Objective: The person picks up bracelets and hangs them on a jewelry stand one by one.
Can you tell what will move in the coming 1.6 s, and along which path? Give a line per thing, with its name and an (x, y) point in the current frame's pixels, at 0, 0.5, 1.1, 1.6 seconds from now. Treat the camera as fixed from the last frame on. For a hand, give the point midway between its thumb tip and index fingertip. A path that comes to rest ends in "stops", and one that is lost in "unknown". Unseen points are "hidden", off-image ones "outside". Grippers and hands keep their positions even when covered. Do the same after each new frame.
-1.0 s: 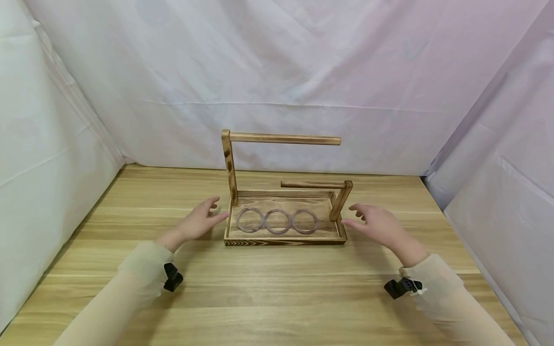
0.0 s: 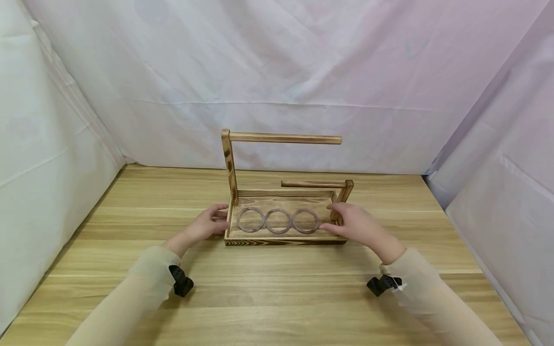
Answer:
right hand: (326, 219) (315, 217) (307, 217) (300, 221)

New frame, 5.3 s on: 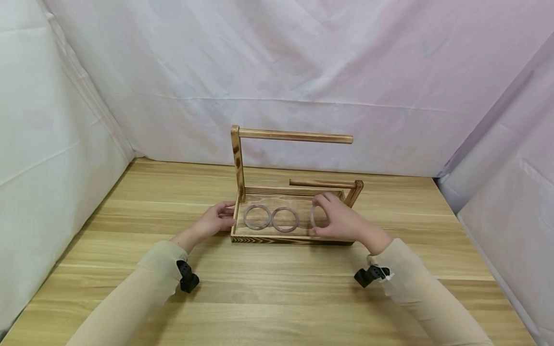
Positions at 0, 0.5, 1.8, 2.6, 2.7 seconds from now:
translucent pale purple bracelet: (319, 215) (321, 215) (329, 204) (338, 188) (340, 184)
right hand: (313, 218) (315, 219) (325, 206) (338, 187) (340, 184)

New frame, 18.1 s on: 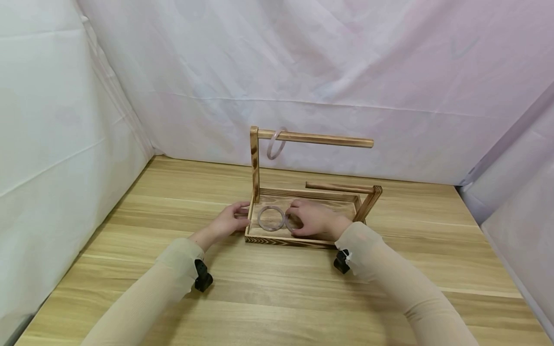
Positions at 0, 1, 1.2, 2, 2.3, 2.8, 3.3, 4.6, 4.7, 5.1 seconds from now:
translucent pale purple bracelet: (298, 221) (299, 219) (298, 219) (296, 218) (295, 217) (292, 216) (291, 211) (316, 191) (320, 190) (333, 185)
right hand: (288, 225) (291, 222) (290, 221) (289, 222) (287, 221) (283, 219) (283, 213) (313, 190) (317, 188) (331, 183)

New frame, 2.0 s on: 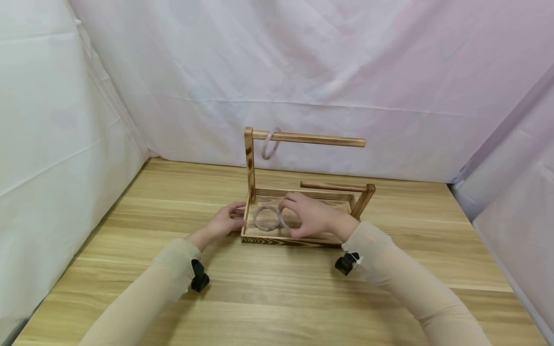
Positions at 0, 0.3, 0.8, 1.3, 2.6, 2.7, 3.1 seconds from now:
translucent pale purple bracelet: (291, 217) (290, 216) (287, 214) (285, 210) (310, 190) (314, 189) (326, 184)
right hand: (284, 221) (282, 221) (278, 218) (278, 213) (307, 189) (311, 187) (325, 182)

